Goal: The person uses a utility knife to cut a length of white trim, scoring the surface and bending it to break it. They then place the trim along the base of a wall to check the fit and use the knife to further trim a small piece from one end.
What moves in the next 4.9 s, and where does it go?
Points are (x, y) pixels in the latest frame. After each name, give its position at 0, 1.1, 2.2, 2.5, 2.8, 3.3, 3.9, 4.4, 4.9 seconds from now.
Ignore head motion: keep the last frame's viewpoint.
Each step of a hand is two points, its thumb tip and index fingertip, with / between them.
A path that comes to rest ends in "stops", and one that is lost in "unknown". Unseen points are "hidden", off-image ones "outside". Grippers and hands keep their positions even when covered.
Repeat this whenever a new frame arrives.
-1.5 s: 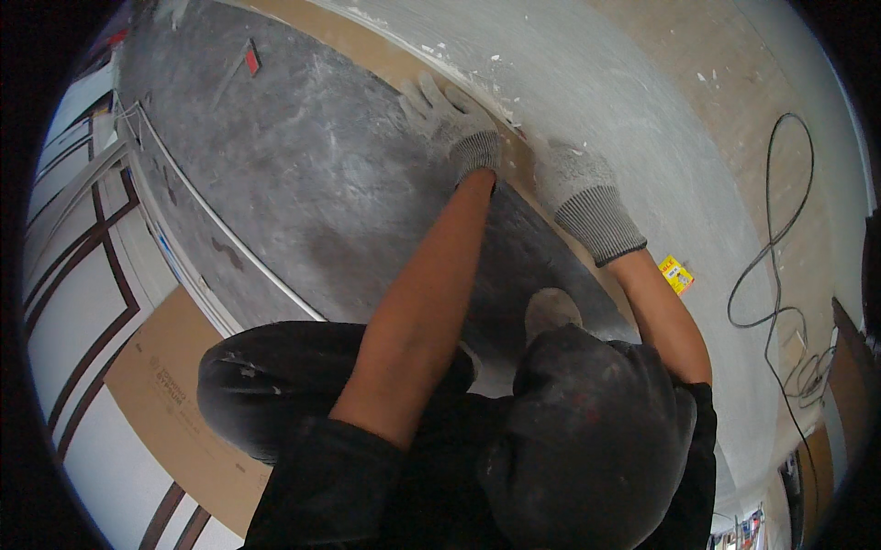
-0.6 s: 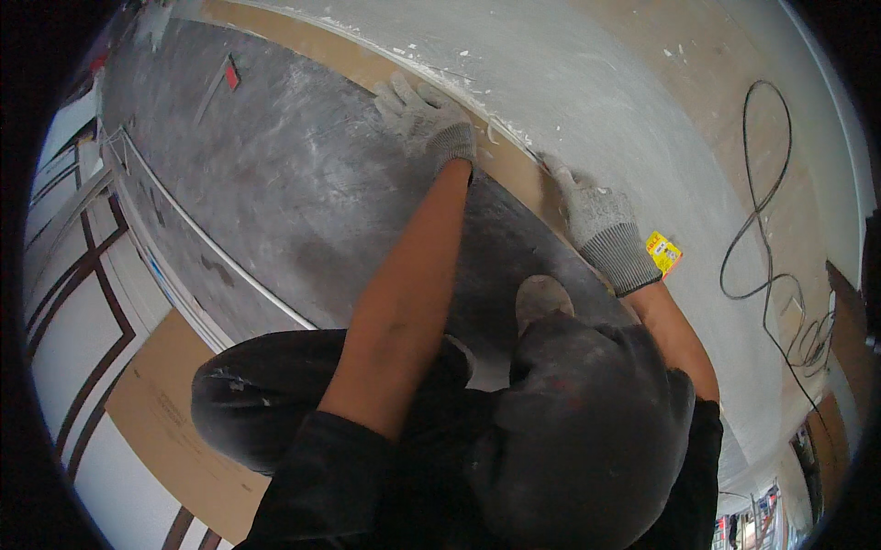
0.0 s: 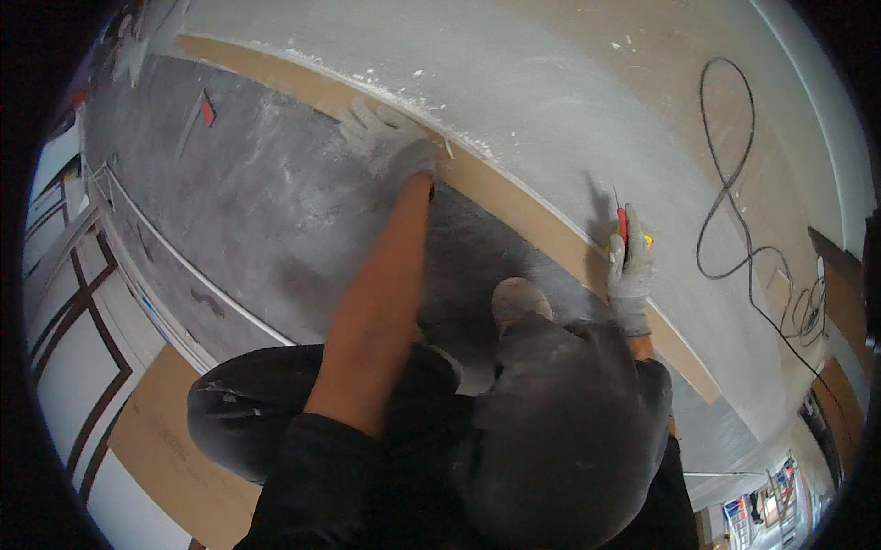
red utility knife: (622, 223) (618, 224) (522, 172) (519, 138) (481, 155) (478, 150) (475, 142) (458, 141) (495, 169)
long tan and white trim strip: (465, 170) (517, 206) (420, 150) (416, 148) (413, 147) (418, 150) (431, 148) stops
left hand: (383, 107)/(357, 101) (481, 143)/(465, 123) (493, 181)/(456, 164) (493, 178)/(455, 161) (490, 174)/(451, 159) (496, 172)/(455, 160) (510, 167)/(467, 153) (508, 163)/(465, 152) (489, 165)/(452, 157)
right hand: (613, 238)/(626, 209) (610, 234)/(628, 214) (537, 184)/(521, 163) (522, 152)/(508, 132) (489, 161)/(477, 140) (487, 159)/(484, 142) (483, 153)/(476, 132) (461, 161)/(469, 144) (513, 193)/(506, 163)

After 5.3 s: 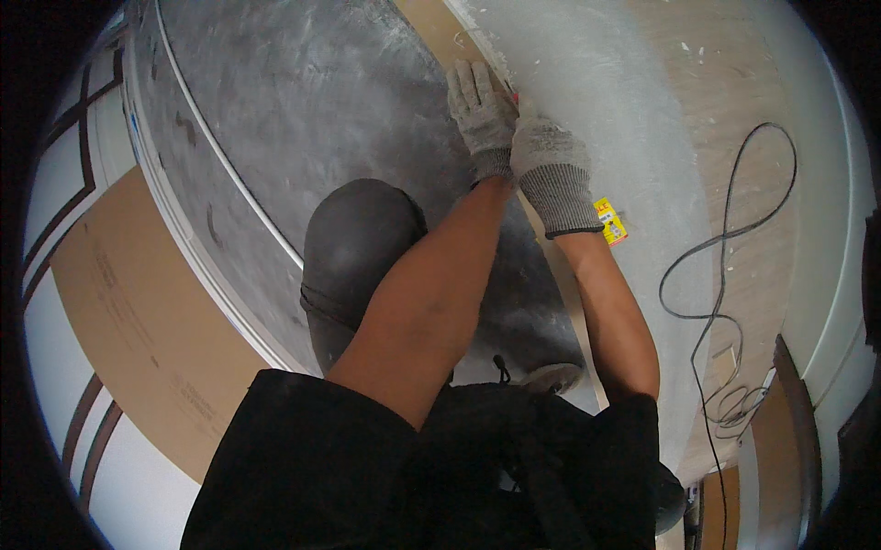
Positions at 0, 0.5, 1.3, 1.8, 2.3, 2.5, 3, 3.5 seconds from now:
red utility knife: (516, 100) (535, 129) (565, 196) (592, 257) (690, 274) (623, 254) (615, 238) (606, 226)
long tan and white trim strip: (458, 49) (467, 52) (475, 61) (502, 108) (527, 161) (524, 163) (544, 195) (540, 182)
yellow cable label: (610, 221) (610, 221) (610, 221) (610, 221) (610, 221) (610, 221) (610, 221) (598, 276)
left hand: (513, 92)/(474, 62) (506, 96)/(480, 62) (505, 93)/(480, 61) (502, 93)/(479, 63) (503, 91)/(490, 64) (500, 84)/(484, 60) (559, 190)/(545, 164) (575, 203)/(542, 170)
right hand: (522, 131)/(528, 104) (538, 159)/(547, 133) (567, 229)/(576, 191) (591, 284)/(603, 253) (686, 298)/(691, 265) (617, 270)/(629, 247) (607, 257)/(620, 243) (603, 248)/(612, 240)

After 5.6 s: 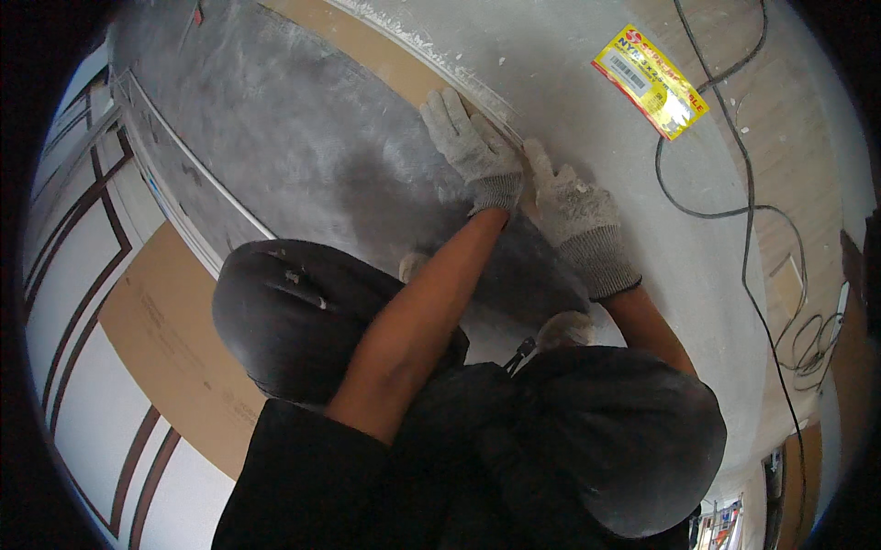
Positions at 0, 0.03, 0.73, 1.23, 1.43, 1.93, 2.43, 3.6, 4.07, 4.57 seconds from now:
long tan and white trim strip: (416, 80) (415, 79) (416, 78) (413, 78) (417, 77) (418, 83) (426, 82) (537, 182) stops
left hand: (483, 115)/(449, 89) (483, 116)/(449, 89) (483, 114)/(450, 92) (480, 113)/(448, 90) (484, 115)/(451, 89) (484, 117)/(451, 91) (483, 114)/(452, 88) (617, 252)/(640, 231) (640, 225)/(645, 195) (653, 245)/(664, 217)
right hand: (543, 195)/(540, 144) (542, 197)/(541, 146) (511, 159)/(509, 108) (522, 178)/(519, 127) (539, 194)/(535, 141) (567, 237)/(564, 181) (593, 259)/(591, 207) (696, 324)/(709, 315) (684, 319)/(702, 314) (673, 313)/(690, 305)

